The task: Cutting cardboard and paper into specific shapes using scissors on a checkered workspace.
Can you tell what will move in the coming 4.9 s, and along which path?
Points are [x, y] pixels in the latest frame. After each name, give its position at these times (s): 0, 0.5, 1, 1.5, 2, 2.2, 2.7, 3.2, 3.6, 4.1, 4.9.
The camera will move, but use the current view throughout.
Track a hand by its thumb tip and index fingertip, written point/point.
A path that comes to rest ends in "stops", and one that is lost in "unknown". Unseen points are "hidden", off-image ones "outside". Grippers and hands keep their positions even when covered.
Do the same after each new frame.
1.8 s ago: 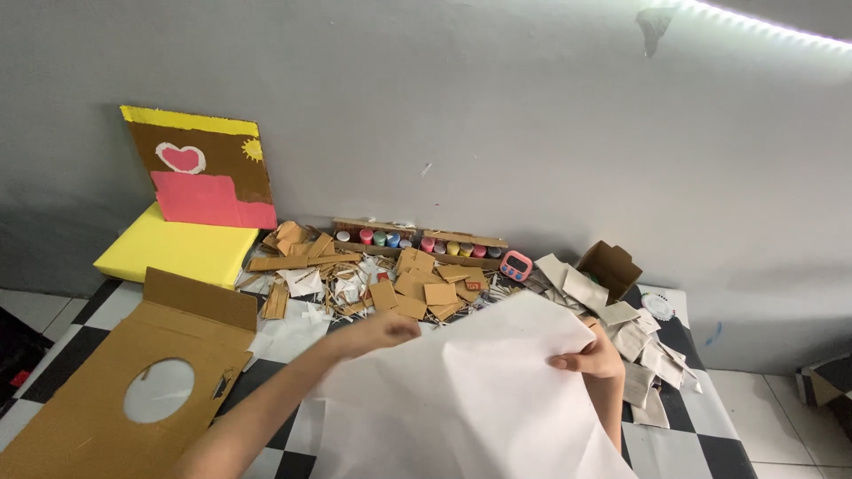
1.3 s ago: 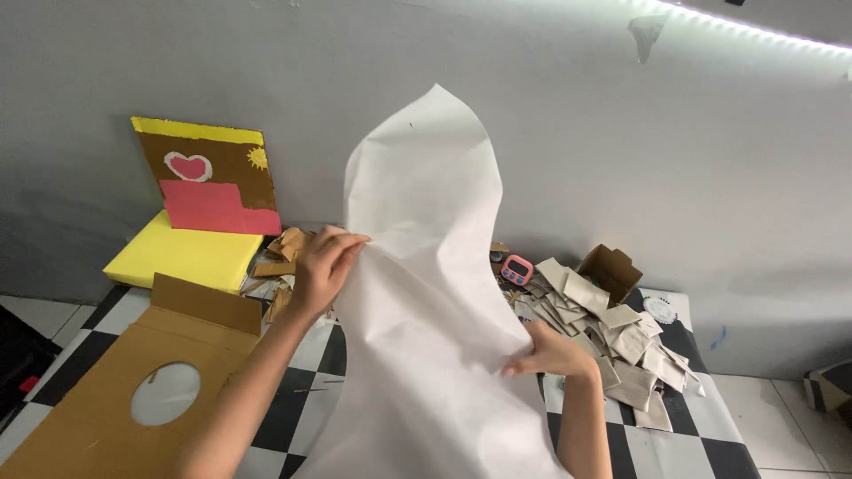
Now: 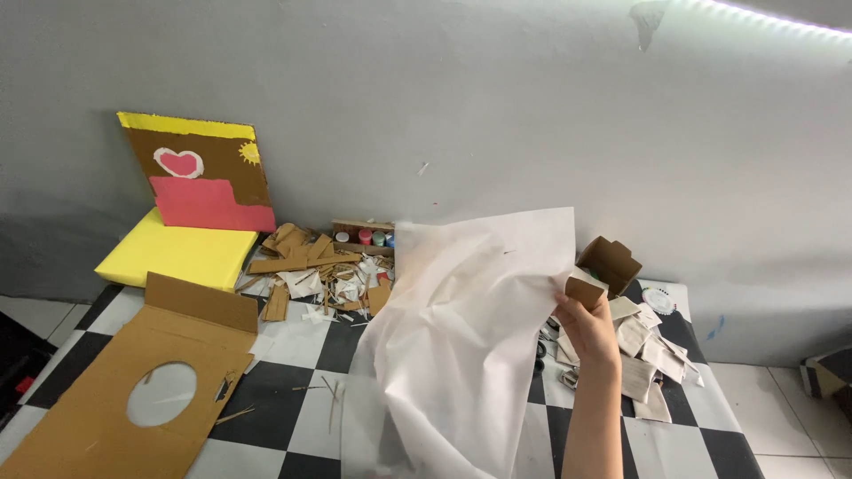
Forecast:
large white paper sheet: [446, 346] [419, 364] [393, 382] [398, 385] [411, 365] [410, 355] [427, 341] [431, 342] stops
small brown cardboard rectangle: [583, 291] [533, 311] [525, 318] [519, 304] [532, 292] [546, 283] [513, 290] [502, 286] [496, 279] [500, 280] [496, 287]
right hand: [553, 290]/[561, 295] [521, 325]/[518, 316] [509, 333]/[516, 331] [499, 313]/[507, 310] [510, 305]/[516, 281] [540, 285]/[538, 276] [522, 281]/[519, 277] [508, 286]/[506, 278] [516, 281]/[515, 269] [510, 283]/[513, 277] [510, 292]/[512, 285]

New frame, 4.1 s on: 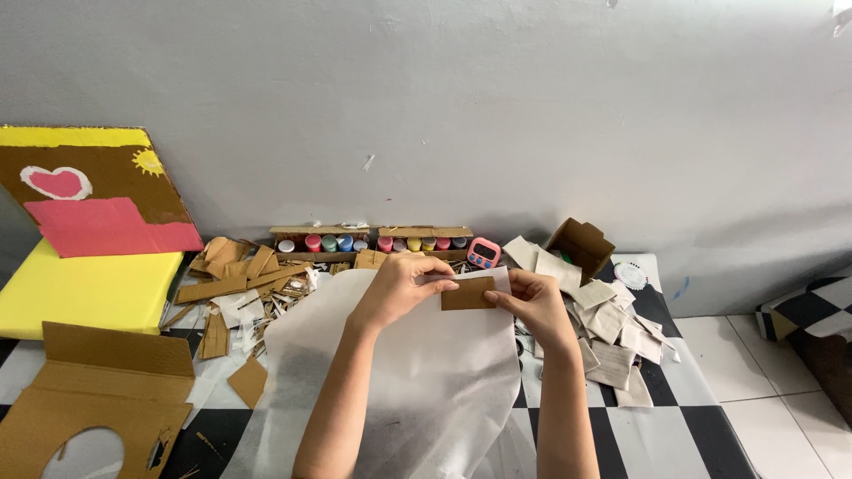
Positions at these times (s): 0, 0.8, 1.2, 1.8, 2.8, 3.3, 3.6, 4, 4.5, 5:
large white paper sheet: [397, 378] [403, 379] [406, 380] [390, 379] [361, 397] [355, 398] [361, 404] [370, 405] [377, 409] [378, 407]
small brown cardboard rectangle: [469, 293] [466, 301] [462, 302] [460, 296] [432, 275] [428, 271] [442, 281] [458, 288] [466, 291] [469, 292]
black-handled scissors: hidden hidden hidden [519, 358] [524, 382] [587, 381] [595, 349] [559, 323] [552, 317] [553, 317]
left hand: [457, 285]/[455, 276] [459, 303]/[460, 288] [461, 306]/[467, 292] [461, 300]/[462, 291] [430, 281]/[437, 262] [427, 277]/[434, 257] [442, 288]/[451, 269] [457, 292]/[466, 271] [469, 294]/[475, 274] [472, 300]/[477, 276]
right hand: [480, 295]/[483, 287] [481, 303]/[483, 294] [476, 305]/[480, 293] [510, 374]/[507, 363] [546, 394]/[544, 386] [599, 397]/[582, 383] [594, 388]/[581, 346] [586, 364]/[568, 319] [585, 343]/[569, 312] [586, 341]/[568, 310]

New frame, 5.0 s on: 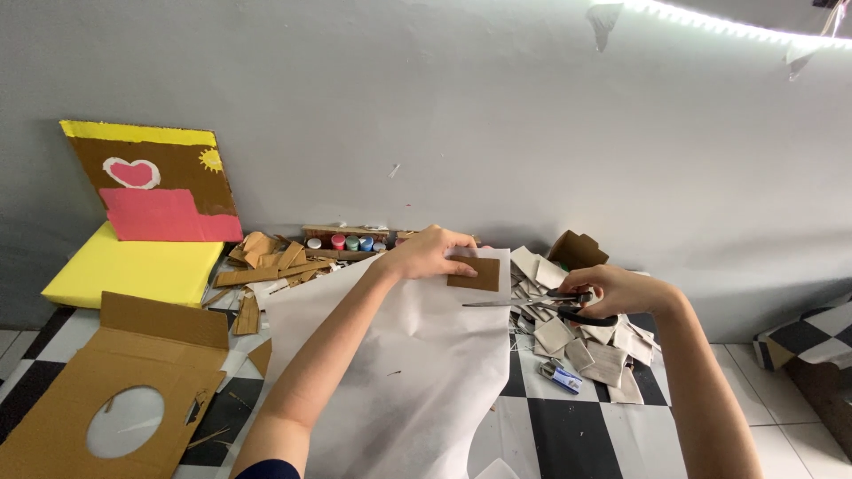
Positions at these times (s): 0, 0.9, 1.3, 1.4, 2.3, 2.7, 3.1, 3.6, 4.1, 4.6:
large white paper sheet: [393, 366] [391, 365] [396, 366] [396, 366] [373, 375] [390, 359] [396, 356] [395, 342] stops
black-handled scissors: [546, 303] [534, 303] [519, 305] [519, 305] [556, 318] [555, 325] [513, 322] [514, 315] [504, 322] [497, 324]
left hand: [476, 278]/[481, 261] [470, 277]/[475, 259] [480, 281]/[483, 264] [480, 282]/[483, 265] [441, 284]/[437, 256] [420, 248]/[441, 257] [435, 279]/[433, 228] [427, 282]/[430, 232] [435, 301]/[445, 246] [436, 304]/[445, 248]
right hand: [574, 325]/[559, 301] [559, 332]/[552, 306] [541, 325]/[534, 304] [541, 320]/[535, 301] [580, 341]/[570, 320] [564, 354]/[564, 326] [524, 356]/[520, 314] [526, 349]/[523, 309] [523, 356]/[511, 315] [507, 350]/[496, 318]

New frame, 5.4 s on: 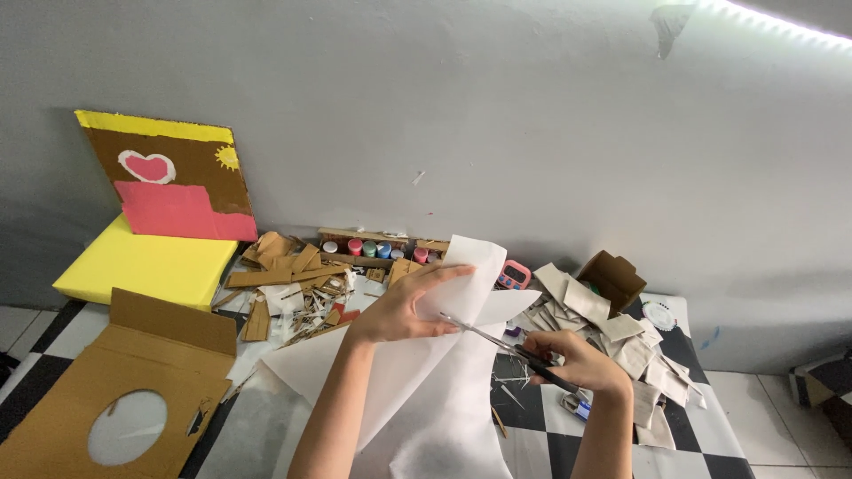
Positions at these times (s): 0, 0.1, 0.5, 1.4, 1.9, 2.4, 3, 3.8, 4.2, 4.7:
black-handled scissors: [514, 349] [514, 348] [516, 350] [510, 348] [508, 350] [527, 347] [546, 283] [569, 291] [549, 291] [538, 338]
small white paper rectangle: hidden hidden hidden hidden [485, 278] [445, 248] [461, 263] [478, 309] [472, 317] [460, 312]
left hand: [455, 337]/[473, 270] [453, 329]/[472, 268] [448, 331]/[469, 266] [457, 336]/[477, 274] [460, 342]/[482, 279] [440, 311]/[442, 246] [453, 291]/[451, 256] [459, 325]/[473, 304] [470, 329]/[487, 307] [455, 323]/[467, 302]
right hand: [522, 386]/[533, 366] [522, 382]/[535, 366] [525, 384]/[539, 368] [522, 378]/[549, 364] [516, 379]/[535, 365] [541, 379]/[554, 367] [513, 322]/[517, 308] [522, 315]/[538, 313] [510, 323]/[533, 324] [542, 382]/[544, 333]

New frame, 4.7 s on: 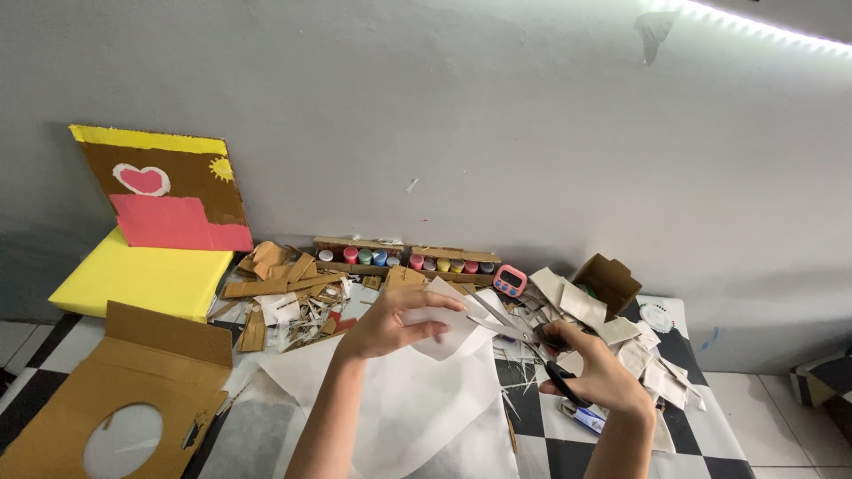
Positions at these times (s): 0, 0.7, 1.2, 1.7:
black-handled scissors: [532, 343] [524, 341] [523, 346] [514, 347]
small white paper rectangle: [453, 319] [454, 323] [461, 331] [451, 337]
left hand: [447, 330]/[459, 310] [453, 336]/[467, 312] [457, 345]/[470, 322] [447, 345]/[462, 321]
right hand: [538, 388]/[540, 338] [529, 375]/[544, 357] [526, 384]/[541, 363] [510, 378]/[538, 365]

